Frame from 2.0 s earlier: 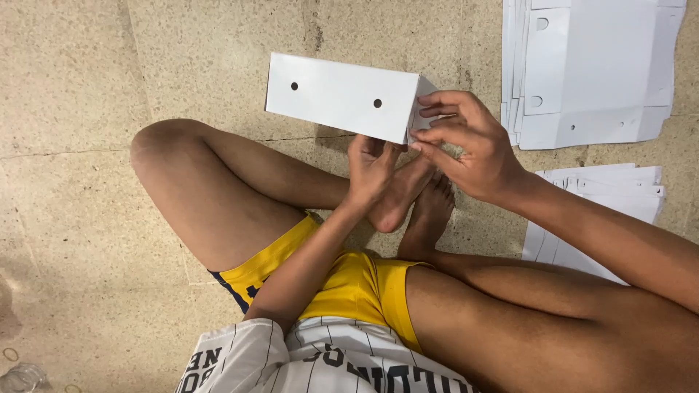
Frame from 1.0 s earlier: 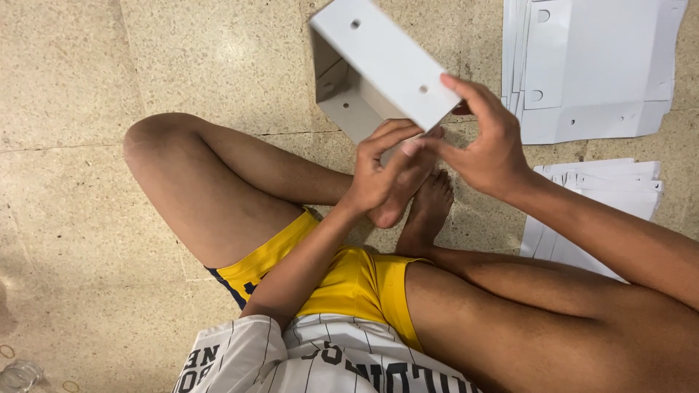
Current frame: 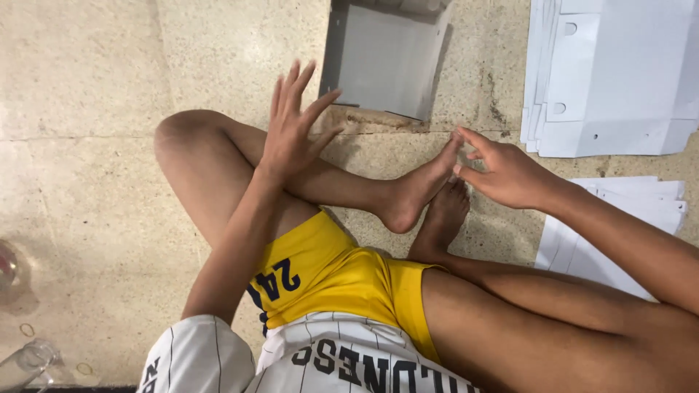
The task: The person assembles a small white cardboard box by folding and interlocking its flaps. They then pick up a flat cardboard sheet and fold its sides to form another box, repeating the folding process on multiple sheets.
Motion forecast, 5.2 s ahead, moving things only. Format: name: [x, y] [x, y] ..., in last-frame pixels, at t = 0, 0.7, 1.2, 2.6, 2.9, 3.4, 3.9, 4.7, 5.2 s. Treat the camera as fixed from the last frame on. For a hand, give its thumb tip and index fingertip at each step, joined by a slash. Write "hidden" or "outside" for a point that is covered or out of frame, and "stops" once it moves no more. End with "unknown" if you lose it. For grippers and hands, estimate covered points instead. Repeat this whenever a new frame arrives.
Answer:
open white cardboard box: [382, 60] [383, 67] [384, 61] [361, 33] [363, 37] [364, 40] [363, 34] stops
left hand: [344, 124]/[338, 91] [340, 112]/[332, 110] [341, 110]/[332, 99] [326, 86]/[318, 77] [325, 82]/[314, 77] [331, 84]/[299, 45] [328, 90]/[309, 64] [325, 90]/[310, 73] [321, 84]/[309, 54]
right hand: [454, 169]/[456, 121] [453, 178]/[449, 148] [459, 146]/[468, 109] [389, 93]/[398, 79] [391, 98]/[399, 75] [390, 94]/[430, 62] [388, 94]/[409, 77] [384, 97]/[400, 80] [386, 94]/[403, 66]

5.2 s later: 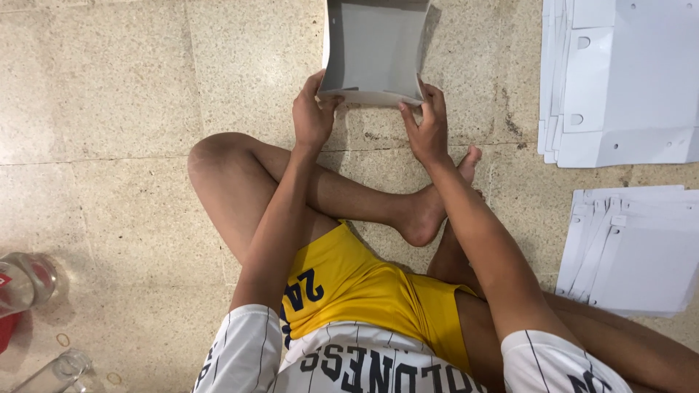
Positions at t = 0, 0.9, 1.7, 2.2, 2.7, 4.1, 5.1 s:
open white cardboard box: [375, 51] [370, 50] [374, 52] [342, 47] [371, 51] [380, 47] [362, 41]
left hand: [339, 97]/[327, 70] [338, 105]/[317, 74] [340, 100]/[333, 90] [330, 81]/[299, 81] [339, 101]/[331, 72] [345, 96]/[334, 66] [332, 75]/[277, 65]
right hand: [401, 104]/[418, 78] [400, 116]/[413, 120] [402, 107]/[408, 88] [414, 118]/[408, 125] [400, 102]/[411, 72] [409, 100]/[424, 82] [419, 114]/[406, 122]

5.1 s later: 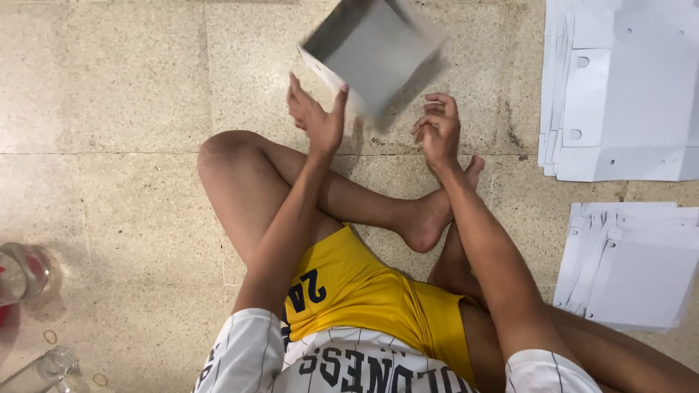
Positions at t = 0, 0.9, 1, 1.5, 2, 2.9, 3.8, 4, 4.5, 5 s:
open white cardboard box: [374, 55] [380, 62] [390, 66] [389, 56] [374, 49] [385, 65] [368, 73] [378, 77] [386, 72] [391, 71]
left hand: [345, 85]/[291, 73] [389, 122]/[335, 56] [363, 117]/[344, 78] [340, 84]/[290, 71] [348, 104]/[318, 74] [357, 115]/[347, 93] [351, 110]/[311, 90] [349, 119]/[333, 85] [354, 127]/[353, 92] [352, 121]/[359, 95]
right hand: [425, 127]/[413, 134] [409, 111]/[471, 72] [414, 113]/[431, 82] [441, 110]/[428, 104] [433, 107]/[472, 67] [416, 115]/[424, 106] [443, 115]/[434, 116] [425, 126]/[454, 89] [425, 115]/[431, 93] [426, 119]/[437, 88]

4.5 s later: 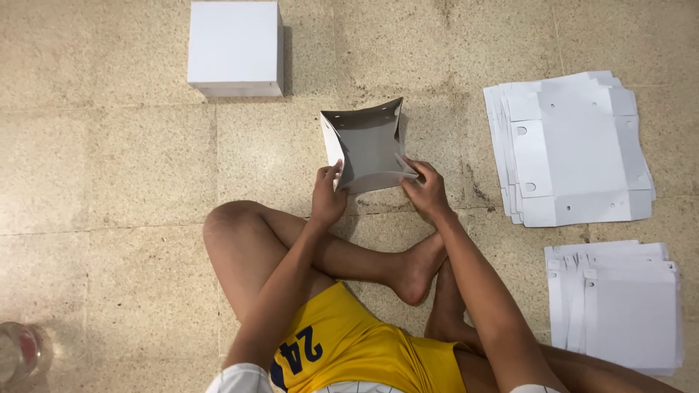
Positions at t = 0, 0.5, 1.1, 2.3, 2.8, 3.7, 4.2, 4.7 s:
open white cardboard box: [366, 145] [369, 144] [378, 126] [359, 140] [362, 142] [352, 144] [351, 145] [328, 151]
left hand: [342, 189]/[339, 162] [340, 185]/[344, 164] [339, 172]/[344, 188] [342, 185]/[325, 159] [342, 182]/[335, 159] [322, 172]/[308, 153] [342, 174]/[314, 147] [369, 193]/[359, 184]
right hand: [401, 176]/[403, 158] [401, 179]/[407, 154] [427, 171]/[448, 156] [391, 181]/[398, 183] [396, 177]/[403, 185] [404, 183]/[426, 150] [388, 185]/[393, 162] [376, 202]/[371, 177]

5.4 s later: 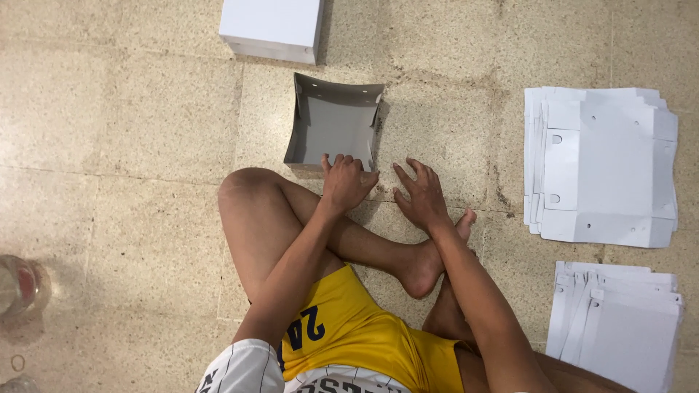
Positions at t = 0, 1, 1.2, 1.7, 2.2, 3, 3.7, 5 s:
open white cardboard box: [334, 124] [281, 110] [279, 107] [274, 94] [268, 92] stops
left hand: [377, 172]/[359, 176] [331, 157]/[321, 143] [328, 154]/[323, 140] [316, 142]/[311, 124] [362, 154]/[352, 114] [391, 188]/[393, 160] [391, 187]/[389, 156] [407, 184]/[399, 153]
right hand: [396, 189]/[393, 166] [398, 188]/[395, 167] [399, 190]/[396, 168] [401, 190]/[397, 169] [405, 189]/[407, 166] [424, 198]/[420, 183] [582, 324]/[621, 308] [590, 328]/[609, 298]

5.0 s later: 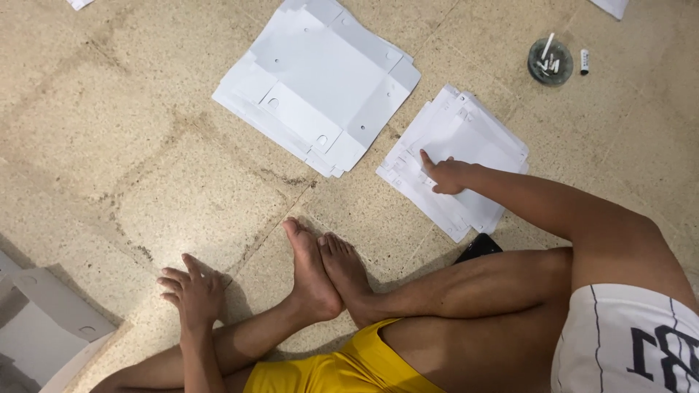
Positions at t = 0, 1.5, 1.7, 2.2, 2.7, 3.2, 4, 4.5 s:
small flat cardboard sheet: [469, 156] [207, 153] [137, 198] [180, 225] [180, 223] [175, 238] [178, 244] [183, 244]
left hand: [216, 267]/[185, 253] [181, 285]/[152, 275] [123, 306]/[79, 305] [213, 275]/[191, 254] [216, 280]/[188, 258] [222, 283]/[192, 266] [182, 251]/[149, 232] [205, 259]/[195, 240]
right hand: [436, 192]/[425, 157] [185, 158]/[188, 133] [157, 189]/[155, 181] [304, 196]/[303, 174] [176, 224]/[166, 203] [205, 237]/[190, 213] [212, 245]/[209, 209] [211, 244]/[207, 210]

